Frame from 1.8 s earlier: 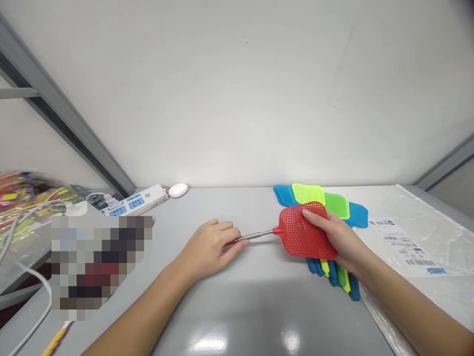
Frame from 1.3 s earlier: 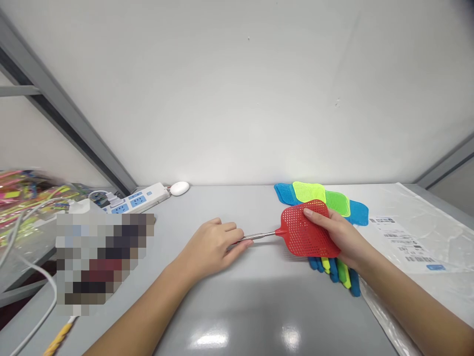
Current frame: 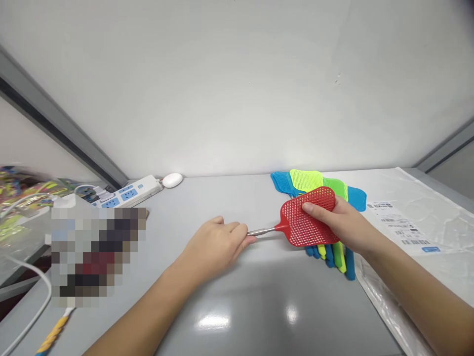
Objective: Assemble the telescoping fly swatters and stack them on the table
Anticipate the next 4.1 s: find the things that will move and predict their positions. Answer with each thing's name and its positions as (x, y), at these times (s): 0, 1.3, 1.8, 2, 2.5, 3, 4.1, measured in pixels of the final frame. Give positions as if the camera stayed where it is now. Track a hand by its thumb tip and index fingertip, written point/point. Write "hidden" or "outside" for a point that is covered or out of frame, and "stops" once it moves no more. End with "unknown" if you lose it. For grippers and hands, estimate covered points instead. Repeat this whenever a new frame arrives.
red telescoping fly swatter: (298, 222) (291, 224) (295, 222) (295, 220) (299, 217) (312, 211) (351, 208)
left hand: (253, 237)/(236, 246) (245, 227)/(224, 234) (243, 222)/(226, 224) (238, 219)/(225, 221) (233, 218)/(219, 222) (226, 217)/(208, 221) (258, 228)/(244, 233)
right hand: (303, 204)/(297, 210) (297, 208)/(286, 207) (299, 207)/(292, 207) (299, 206)/(292, 207) (303, 203)/(295, 209) (317, 196)/(301, 200) (286, 218)/(283, 219)

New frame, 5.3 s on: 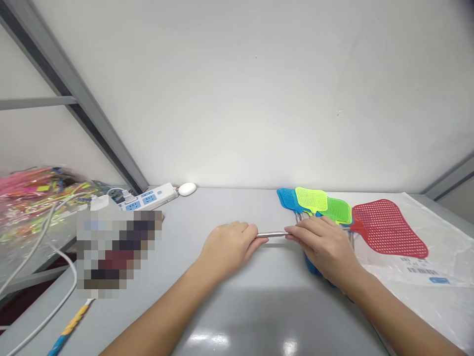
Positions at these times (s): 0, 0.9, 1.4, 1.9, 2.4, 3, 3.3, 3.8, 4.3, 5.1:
red telescoping fly swatter: (378, 228) (382, 232) (390, 223) (412, 226) (421, 228) (423, 216) (422, 214) (453, 221) (454, 226) (464, 219)
left hand: (263, 239)/(248, 242) (261, 242)/(250, 244) (245, 228)/(235, 231) (257, 237)/(254, 236) (259, 237)/(255, 235) (238, 223)/(227, 224) (238, 224)/(228, 225) (261, 239)/(253, 239) (246, 229)/(233, 225) (200, 201)/(191, 216)
right hand: (292, 233)/(288, 232) (293, 238)/(291, 237) (308, 225)/(308, 225) (297, 234)/(295, 231) (299, 233)/(297, 232) (313, 220)/(316, 219) (310, 221)/(310, 218) (292, 233)/(291, 231) (302, 226)/(298, 227) (313, 216)/(312, 215)

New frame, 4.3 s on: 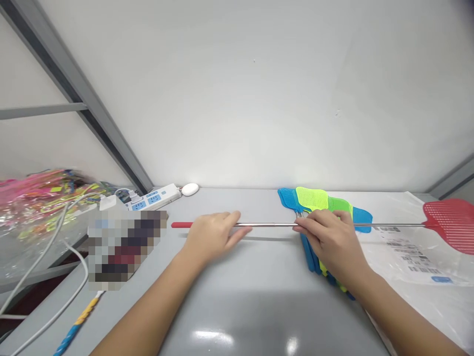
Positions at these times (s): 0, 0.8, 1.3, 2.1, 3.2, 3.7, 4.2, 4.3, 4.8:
red telescoping fly swatter: (450, 223) (459, 217) (466, 226) outside outside (464, 244) (450, 250) (444, 245) (454, 236)
left hand: (247, 227)/(235, 224) (202, 201)/(194, 216) (214, 205)/(211, 208) (244, 221)/(239, 221) (221, 208)/(215, 227) (255, 231)/(250, 236) (207, 203)/(198, 222) (199, 200)/(190, 219) (204, 203)/(196, 222)
right hand: (301, 224)/(297, 225) (313, 215)/(311, 214) (320, 212)/(325, 218) (296, 225)/(294, 225) (306, 224)/(301, 223) (289, 238)/(287, 238) (297, 231)/(296, 231) (300, 229)/(299, 229) (307, 228)/(306, 229)

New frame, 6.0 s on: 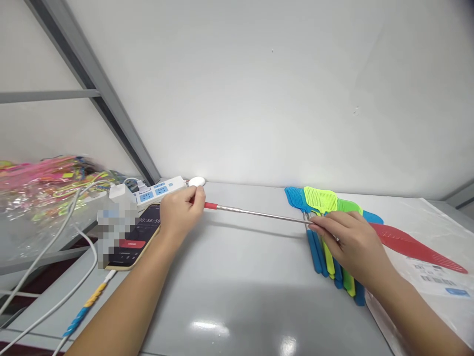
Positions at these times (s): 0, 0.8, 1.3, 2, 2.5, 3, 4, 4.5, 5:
red telescoping fly swatter: (404, 243) (399, 253) (365, 241) (322, 208) (317, 228) (326, 225) (341, 199) (345, 204) (338, 211)
bunch of blue and green fly swatters: (325, 208) (325, 208) (325, 208) (325, 208) (325, 208) (325, 208) (325, 208) (358, 213) (345, 232)
left hand: (200, 190)/(192, 208) (257, 225)/(250, 241) (230, 206)/(221, 225) (208, 194)/(203, 209) (237, 210)/(229, 223) (257, 226)/(252, 224) (346, 246)/(346, 239) (386, 264)/(350, 217) (319, 258)/(330, 230)
right hand: (315, 228)/(312, 224) (302, 239)/(299, 240) (307, 251)/(291, 243) (344, 200)/(344, 195) (325, 209)/(323, 204) (335, 203)/(324, 202) (356, 192)/(352, 194) (368, 195)/(374, 194) unknown

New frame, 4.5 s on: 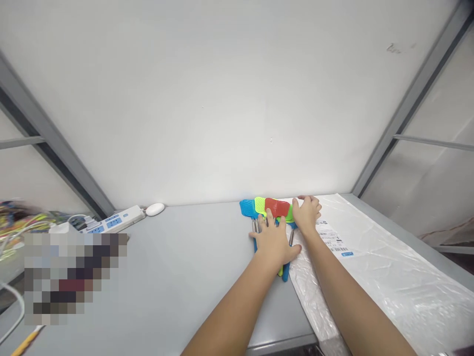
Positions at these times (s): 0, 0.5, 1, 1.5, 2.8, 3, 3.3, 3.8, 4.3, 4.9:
red telescoping fly swatter: (276, 209) (270, 215) (216, 222) (211, 217) (214, 220) (215, 224) (216, 222) (211, 219) stops
bunch of blue and green fly swatters: (263, 214) (260, 228) (202, 238) (197, 232) (198, 229) (197, 230) (199, 227) (180, 220) (199, 218) (199, 218)
left hand: (301, 248)/(282, 218) (259, 255)/(267, 231) (184, 264)/(201, 222) (179, 248)/(193, 221) (196, 227)/(196, 216) (203, 238)/(200, 218) (200, 233)/(202, 217) (211, 237)/(213, 228) (224, 254)/(220, 251) (214, 235)/(212, 240)

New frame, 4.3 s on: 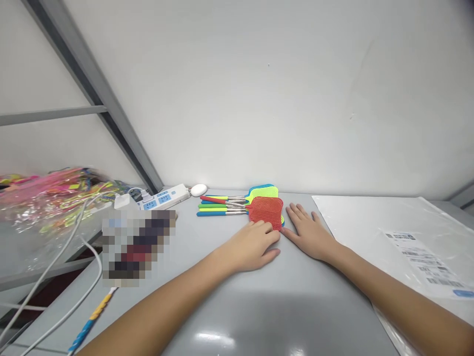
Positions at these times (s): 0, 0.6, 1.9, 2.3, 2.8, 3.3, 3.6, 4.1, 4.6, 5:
red telescoping fly swatter: (263, 211) (263, 207) (303, 211) (303, 209) (300, 208) (296, 207) (304, 216) (311, 212) (298, 210) (305, 216)
left hand: (279, 252)/(273, 247) (265, 227)/(262, 232) (286, 233)/(290, 249) (284, 230)/(286, 249) (286, 232)/(283, 247) (283, 228)/(287, 246) (291, 239)/(287, 257) (290, 234)/(285, 251) (279, 234)/(270, 247) (293, 243)/(289, 263)

